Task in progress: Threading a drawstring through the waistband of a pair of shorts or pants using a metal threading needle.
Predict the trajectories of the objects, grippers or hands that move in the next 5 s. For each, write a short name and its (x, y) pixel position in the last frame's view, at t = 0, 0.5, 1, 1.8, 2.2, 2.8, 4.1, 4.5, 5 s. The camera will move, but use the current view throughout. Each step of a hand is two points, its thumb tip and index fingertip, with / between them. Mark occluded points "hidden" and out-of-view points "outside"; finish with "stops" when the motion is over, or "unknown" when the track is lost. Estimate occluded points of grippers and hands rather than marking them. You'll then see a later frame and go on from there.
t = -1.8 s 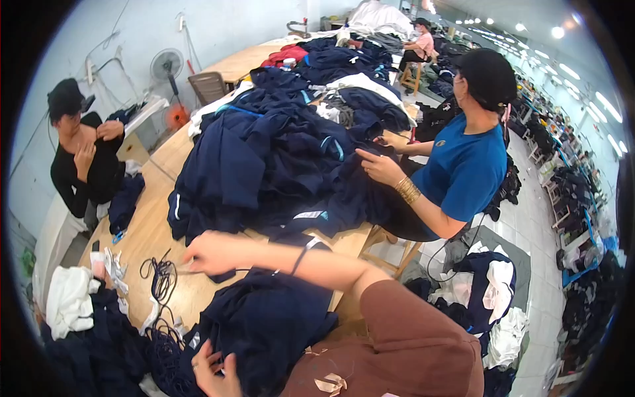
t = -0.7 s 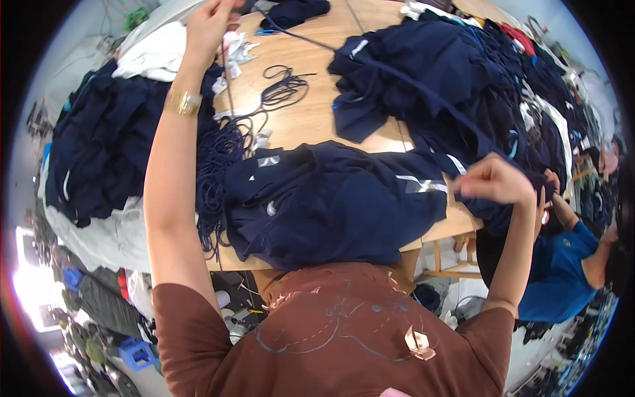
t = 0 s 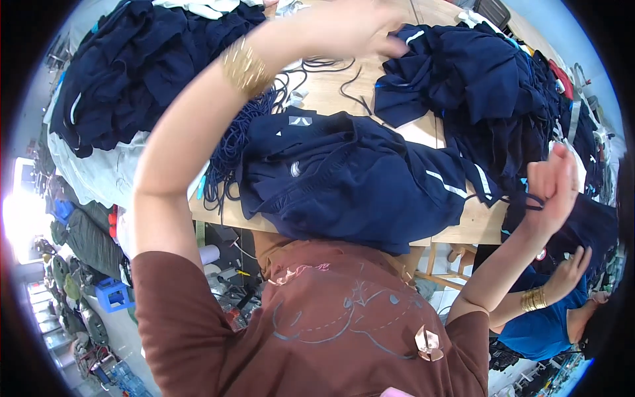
navy shorts: (347, 181) (334, 182) (342, 184) (346, 178) (349, 181) (351, 180) (351, 179) (353, 186) (367, 187)
metal threading needle: (573, 124) (321, 75) (350, 136) (371, 131) (369, 135) (384, 133) (385, 132) (389, 153) hidden
left hand: (402, 49)/(388, 27) (291, 142)/(283, 130) (294, 131)/(278, 124) (309, 128)/(285, 124) (319, 135)/(302, 126) (327, 134)/(319, 129) (333, 130)/(331, 123) (365, 160)/(358, 145) (373, 193)/(361, 172)
right hand: (566, 161)/(552, 142) (348, 92)/(358, 106) (382, 139)/(404, 142) (404, 134)/(427, 144) (401, 140)/(425, 148) (418, 140)/(440, 147) (419, 144)/(442, 150) (404, 158)/(431, 156) (428, 193)/(455, 181)

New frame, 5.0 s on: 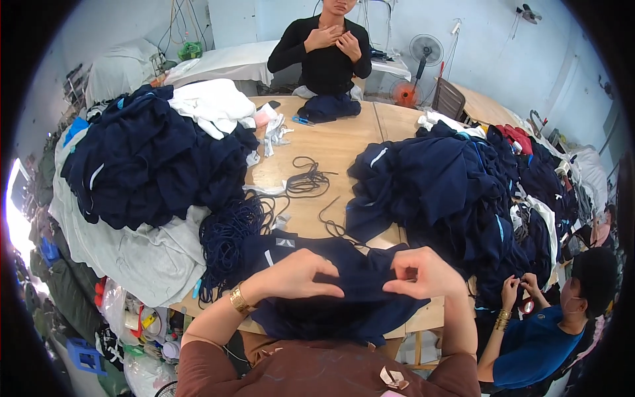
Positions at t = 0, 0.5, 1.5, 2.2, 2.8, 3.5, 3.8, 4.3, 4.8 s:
navy shorts: (342, 293) (349, 280) (337, 278) (319, 289) (336, 291) (345, 295) (362, 282) (345, 286) (346, 293)
left hand: (342, 295)/(333, 281) (304, 259)/(304, 238) (347, 309)/(340, 301) (356, 303)/(352, 297) (315, 280)/(302, 270) (374, 271)/(370, 257) (322, 254)/(320, 245) (326, 259)/(337, 213) (353, 276)/(337, 266)
right hand: (386, 290)/(407, 276) (418, 269)/(426, 257) (394, 296)/(391, 281) (357, 296)/(359, 280) (385, 259)/(386, 266) (389, 281)/(401, 261) (488, 252)/(495, 251) (430, 272)/(430, 276) (427, 271)/(426, 272)

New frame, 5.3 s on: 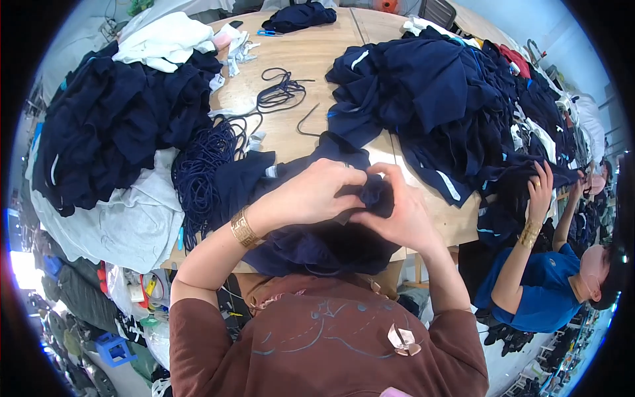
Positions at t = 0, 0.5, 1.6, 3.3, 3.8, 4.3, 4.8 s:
navy shorts: (322, 223) (323, 200) (333, 212) (331, 219) (321, 214) (318, 217) (309, 215)
navy drawstring: (306, 123) (308, 108) (297, 119) stops
left hand: (356, 203)/(355, 191) (315, 150)/(296, 142) (333, 209)/(325, 192) (326, 206)/(308, 197) (327, 183)/(316, 184) (327, 203)/(294, 189) (348, 220)/(332, 217)
right hand: (359, 219)/(373, 171) (414, 208)/(425, 151) (412, 195)/(422, 194) (411, 187)/(430, 185) (394, 181)/(414, 179) (394, 176)/(413, 175) (341, 234)/(345, 171)

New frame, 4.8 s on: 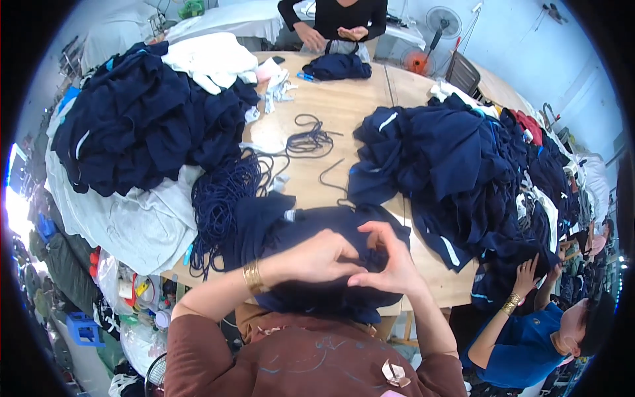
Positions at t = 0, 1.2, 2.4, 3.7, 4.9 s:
navy shorts: (322, 263) (338, 263) (348, 256) (353, 256) (346, 266)
navy drawstring: (329, 179) (332, 177) (362, 179) (369, 188) (367, 183)
left hand: (357, 273)/(343, 268) (370, 256)/(355, 243) (311, 214)/(326, 180) (318, 291)/(311, 279) (294, 232)/(282, 224)
right hand: (349, 284)/(363, 229) (392, 270)/(409, 236) (423, 271)/(431, 267) (388, 287)/(393, 278) (405, 245)/(408, 198)

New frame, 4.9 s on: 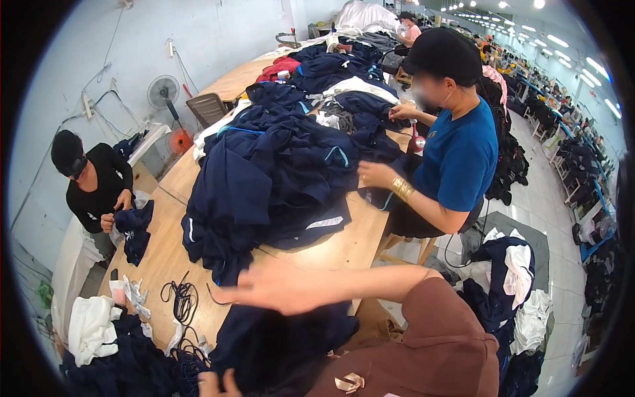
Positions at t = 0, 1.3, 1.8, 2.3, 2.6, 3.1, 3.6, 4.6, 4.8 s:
navy shorts: (278, 342) (245, 354) (255, 346) (266, 344) (270, 356) (272, 351) (274, 357) stops
navy drawstring: (213, 296) (186, 312) (194, 309) (198, 308) (200, 312) stops
left hand: (228, 370)/(218, 375) (199, 379)/(174, 372) (285, 355)/(273, 360) (278, 349)/(266, 347) (274, 336)/(261, 341) (238, 324)/(243, 345) (270, 325)/(267, 330) (270, 325)/(273, 323) (273, 325)/(275, 322)
right hand: (271, 295)/(220, 286) (289, 281)/(290, 272) (305, 325)/(297, 314) (290, 313)/(271, 316) (282, 313)/(271, 309) (286, 293)/(273, 291) (290, 317)/(272, 303) (302, 303)/(292, 299) (301, 308)/(290, 303)

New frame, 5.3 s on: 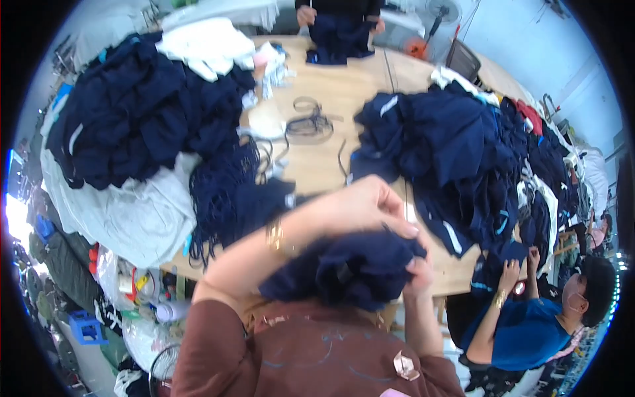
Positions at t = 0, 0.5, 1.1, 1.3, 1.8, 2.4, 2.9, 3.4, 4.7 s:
navy shorts: (337, 263) (349, 239) (329, 229) (336, 243) (330, 245) (324, 254) (336, 219) (333, 243) (350, 234)
metal threading needle: hidden (339, 193) (190, 155) (261, 170) (250, 166) (337, 188) (227, 155) hidden (267, 136)
navy drawstring: (341, 159) (362, 155) (359, 161) (365, 163) (359, 160) (353, 162) (357, 147) hidden hidden
left hand: (409, 231)/(398, 231) (341, 213)/(351, 186) (162, 146)/(178, 151) (225, 147)/(240, 167) (273, 173)/(287, 193) (356, 253)/(333, 214) (264, 156)/(251, 160) (305, 168)/(304, 165) (303, 156)/(299, 157)
right hand: (404, 260)/(404, 240) (382, 255)/(400, 230) (438, 240)/(440, 224) (377, 253)/(394, 216) (372, 235)/(370, 214) (366, 229)/(363, 201) (407, 202)/(414, 173) (380, 257)/(396, 219) (433, 217)/(435, 194)

